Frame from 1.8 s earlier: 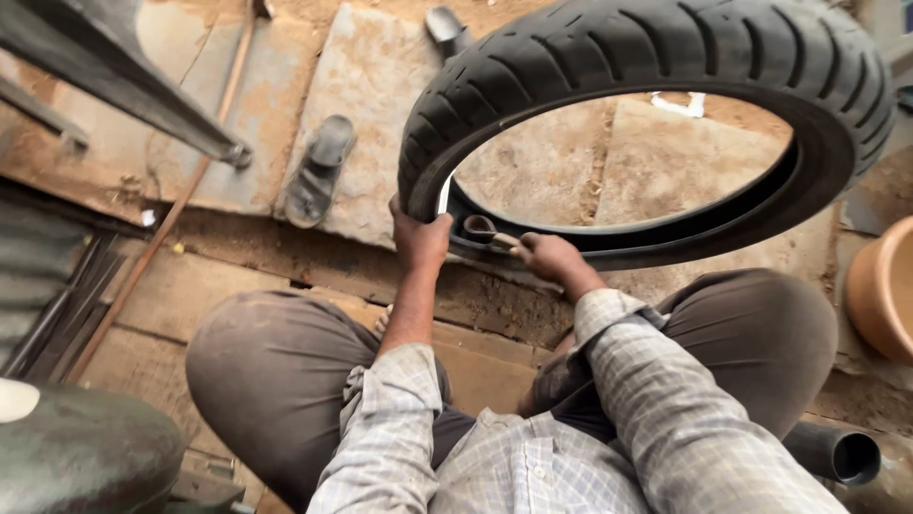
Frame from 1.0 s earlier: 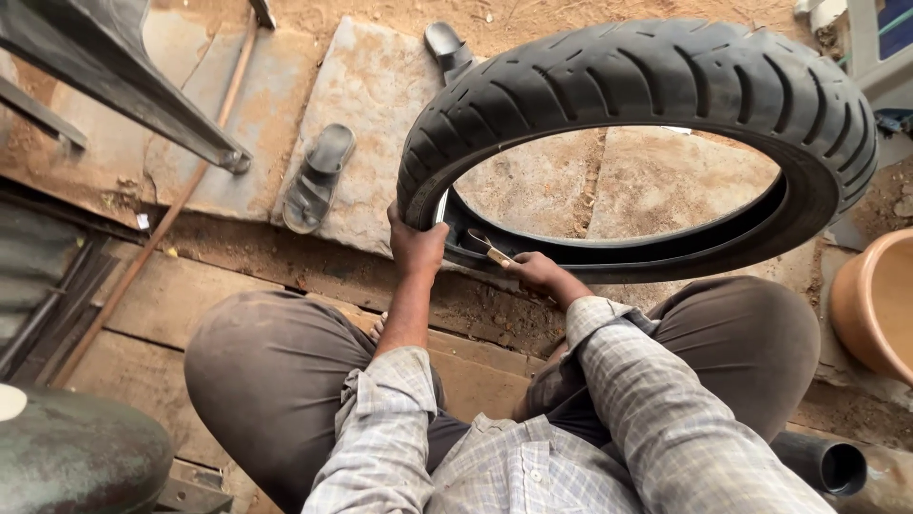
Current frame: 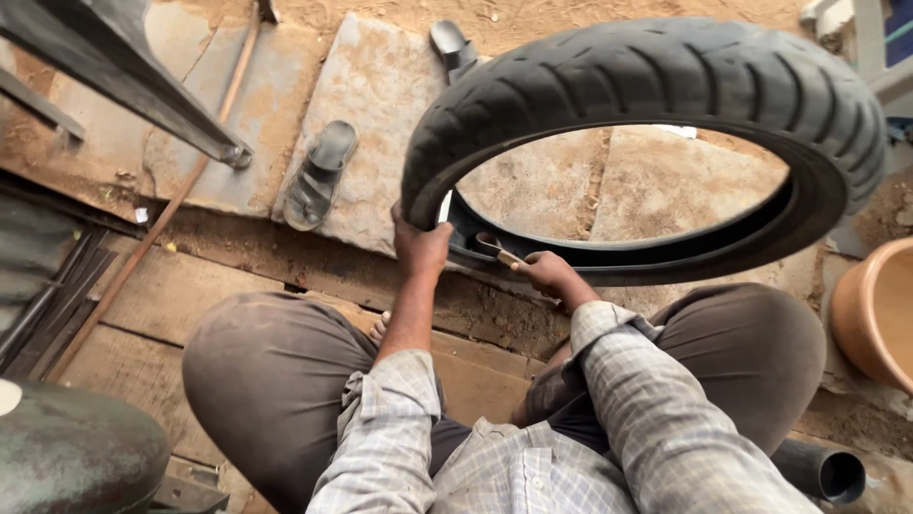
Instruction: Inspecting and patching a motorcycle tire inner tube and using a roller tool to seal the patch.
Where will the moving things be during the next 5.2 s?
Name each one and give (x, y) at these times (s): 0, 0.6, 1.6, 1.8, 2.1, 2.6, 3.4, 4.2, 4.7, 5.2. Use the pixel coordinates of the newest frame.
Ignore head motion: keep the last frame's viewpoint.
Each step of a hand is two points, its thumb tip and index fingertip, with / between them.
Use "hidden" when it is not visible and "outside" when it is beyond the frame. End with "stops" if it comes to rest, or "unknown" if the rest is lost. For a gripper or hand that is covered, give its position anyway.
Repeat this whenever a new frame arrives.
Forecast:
wooden-handled metal loop scraper: (502, 254) (498, 245) (493, 237) (496, 233) (503, 231) (497, 233) (500, 234) (494, 225) (501, 243) (492, 230)
right hand: (512, 263)/(523, 263) (506, 258)/(518, 257) (499, 246)/(496, 239) (489, 243)/(489, 232) (489, 231)/(496, 230) (484, 235)/(496, 232) (487, 232)/(493, 233) (481, 227)/(485, 222) (484, 235)/(492, 231) (480, 229)/(487, 224)

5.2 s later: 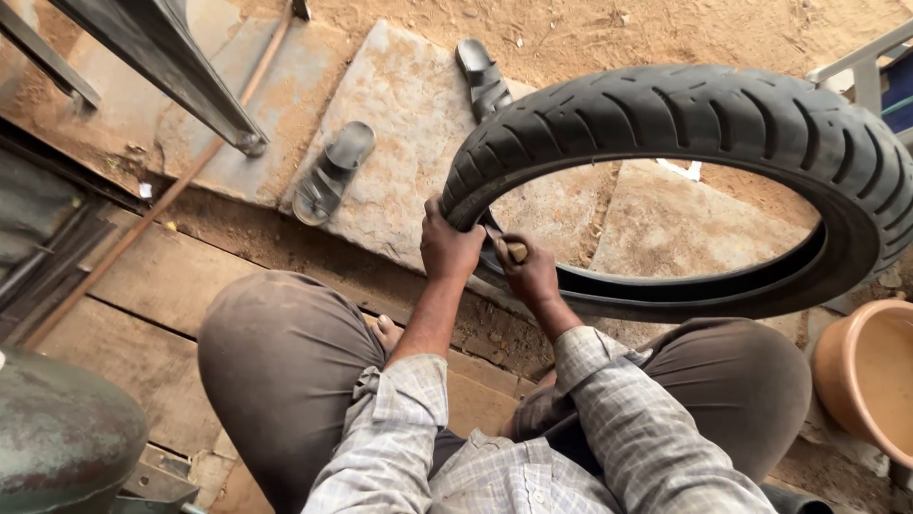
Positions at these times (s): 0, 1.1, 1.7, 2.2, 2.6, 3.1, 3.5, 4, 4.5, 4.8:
black motorcycle tire: (679, 191) (673, 193) (664, 202) (677, 201) stops

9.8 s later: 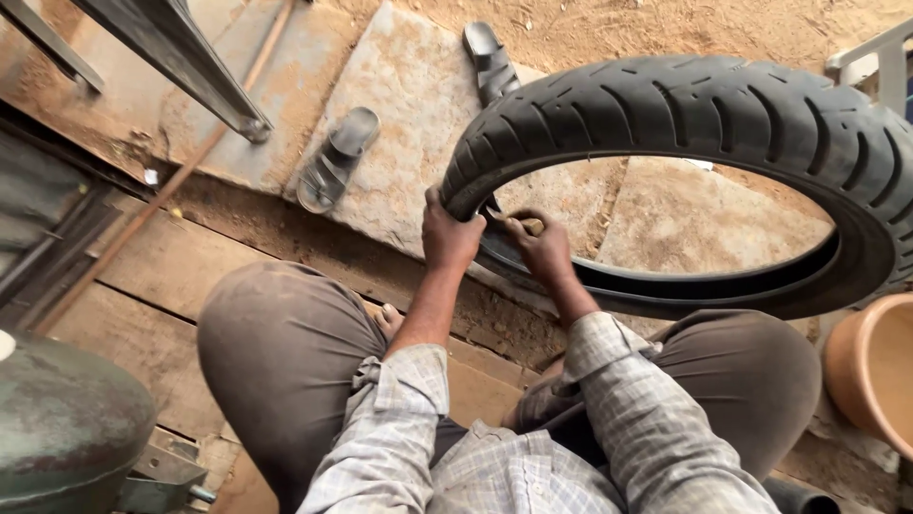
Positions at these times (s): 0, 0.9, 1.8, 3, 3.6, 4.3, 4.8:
wooden-handled metal loop scraper: (515, 223) (520, 229) (512, 226) (506, 233) (514, 235) stops
right hand: (510, 226)/(509, 223) (508, 231)/(506, 228) (504, 229)/(504, 229) (500, 236)/(497, 229) (512, 237)/(513, 229) stops

